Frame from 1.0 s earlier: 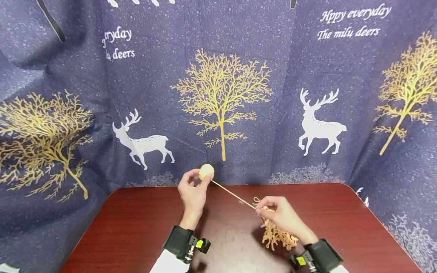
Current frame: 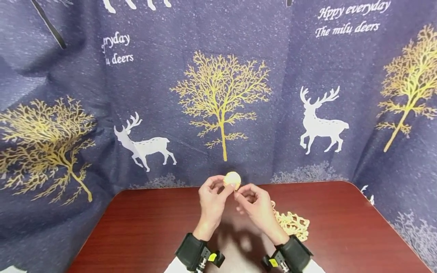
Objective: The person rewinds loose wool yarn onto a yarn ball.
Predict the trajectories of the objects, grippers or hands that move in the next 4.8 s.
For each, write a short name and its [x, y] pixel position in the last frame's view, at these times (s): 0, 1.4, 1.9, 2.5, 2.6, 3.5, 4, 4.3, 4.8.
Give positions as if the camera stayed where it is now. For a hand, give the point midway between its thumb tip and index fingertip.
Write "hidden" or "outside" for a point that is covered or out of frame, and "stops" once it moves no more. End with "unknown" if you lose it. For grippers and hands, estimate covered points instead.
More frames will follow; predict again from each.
pale yellow yarn ball: [233, 180] [244, 196] [227, 180] [243, 211] [246, 217] [224, 181] [237, 206] [246, 222] [238, 193]
tangle of loose yellow yarn: [287, 224] [279, 227] [285, 234] [279, 226] [279, 225] [285, 232] [282, 232] [278, 226] [279, 232]
left hand: [229, 182] [238, 197] [226, 184] [240, 212] [243, 217] [221, 184] [235, 209] [243, 221] [233, 196]
right hand: [234, 196] [244, 191] [243, 209] [255, 193] [256, 191] [242, 211] [248, 206] [252, 193] [242, 204]

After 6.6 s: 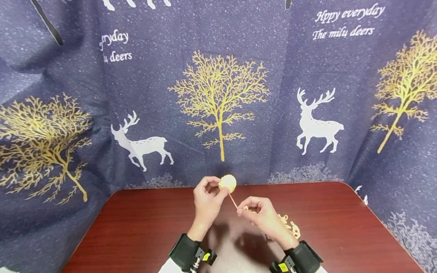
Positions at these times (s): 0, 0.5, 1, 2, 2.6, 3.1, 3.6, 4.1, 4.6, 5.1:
pale yellow yarn ball: [228, 183] [233, 204] [243, 216] [234, 190] [206, 175] [186, 170] [188, 170] [233, 184] [236, 184] [237, 204]
tangle of loose yellow yarn: [284, 229] [279, 231] [275, 226] [278, 225] [279, 228] [287, 225] [289, 223] [291, 221] [296, 224] [298, 224]
left hand: [225, 187] [231, 207] [237, 214] [233, 188] [203, 174] [184, 170] [187, 169] [230, 184] [232, 186] [239, 206]
right hand: [238, 212] [245, 205] [244, 198] [237, 197] [263, 214] [304, 221] unknown

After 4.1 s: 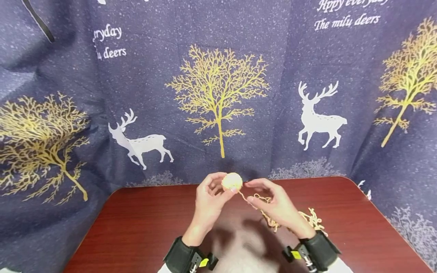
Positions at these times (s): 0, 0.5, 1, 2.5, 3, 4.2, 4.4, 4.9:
pale yellow yarn ball: [232, 182] [235, 182] [236, 203] [239, 211] [248, 203] [241, 193] [233, 180] [236, 198]
tangle of loose yellow yarn: [292, 220] [297, 223] [299, 223] [284, 223] [290, 223] [276, 227] stops
left hand: [230, 182] [232, 184] [239, 204] [238, 213] [245, 206] [237, 197] [229, 183] [234, 201]
right hand: [249, 193] [237, 196] [243, 196] [247, 198] [246, 197] [242, 196] [239, 202] [242, 199]

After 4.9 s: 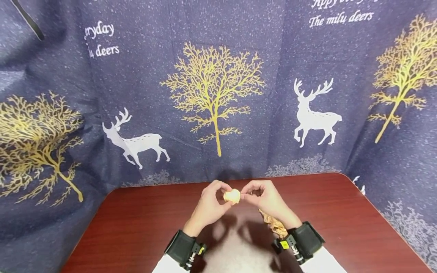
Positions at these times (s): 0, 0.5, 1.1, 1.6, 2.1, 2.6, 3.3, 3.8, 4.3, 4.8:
pale yellow yarn ball: [233, 196] [243, 209] [226, 180] [235, 220] [228, 179] [230, 175] [222, 176] [218, 179] [225, 185] [239, 202]
left hand: [231, 199] [240, 210] [225, 183] [232, 219] [228, 181] [229, 178] [222, 177] [218, 178] [225, 185] [237, 201]
right hand: [240, 197] [242, 193] [237, 201] [240, 189] [234, 189] [235, 179] [234, 184] [233, 190] [235, 193] [240, 182]

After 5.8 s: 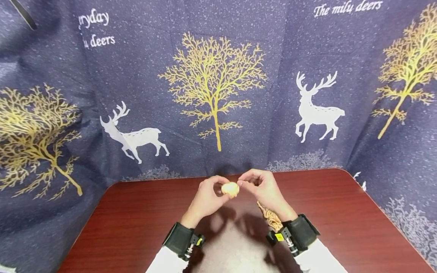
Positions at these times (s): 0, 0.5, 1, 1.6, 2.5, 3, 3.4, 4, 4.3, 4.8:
pale yellow yarn ball: [231, 190] [237, 194] [222, 171] [238, 212] [223, 178] [222, 178] [222, 171] [229, 180] [219, 159] [204, 151]
tangle of loose yellow yarn: [273, 218] [273, 218] [276, 222] [274, 214] [271, 224] [253, 210] [250, 206] [248, 204] [246, 204] [245, 206]
left hand: [229, 191] [235, 194] [221, 174] [236, 214] [223, 180] [221, 180] [221, 174] [227, 180] [215, 159] [200, 153]
right hand: [238, 184] [239, 184] [237, 194] [245, 182] [235, 197] [231, 179] [230, 175] [233, 166] [227, 169] [230, 188]

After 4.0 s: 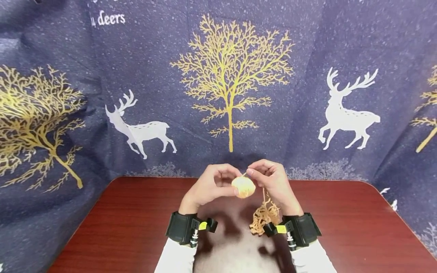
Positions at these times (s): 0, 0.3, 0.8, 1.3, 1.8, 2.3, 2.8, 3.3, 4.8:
pale yellow yarn ball: [243, 187] [233, 161] [216, 152] [197, 155] [207, 166] [181, 153] [218, 160] [230, 164] [248, 185]
tangle of loose yellow yarn: [265, 218] [262, 217] [261, 218] [263, 218] [266, 216] [278, 214] [278, 210] [278, 212] [274, 209]
left hand: [240, 186] [228, 162] [211, 154] [194, 156] [204, 166] [179, 155] [213, 160] [224, 164] [243, 184]
right hand: [248, 171] [241, 173] [243, 196] [253, 197] [256, 191] [287, 191] [262, 174] [236, 173] [250, 170]

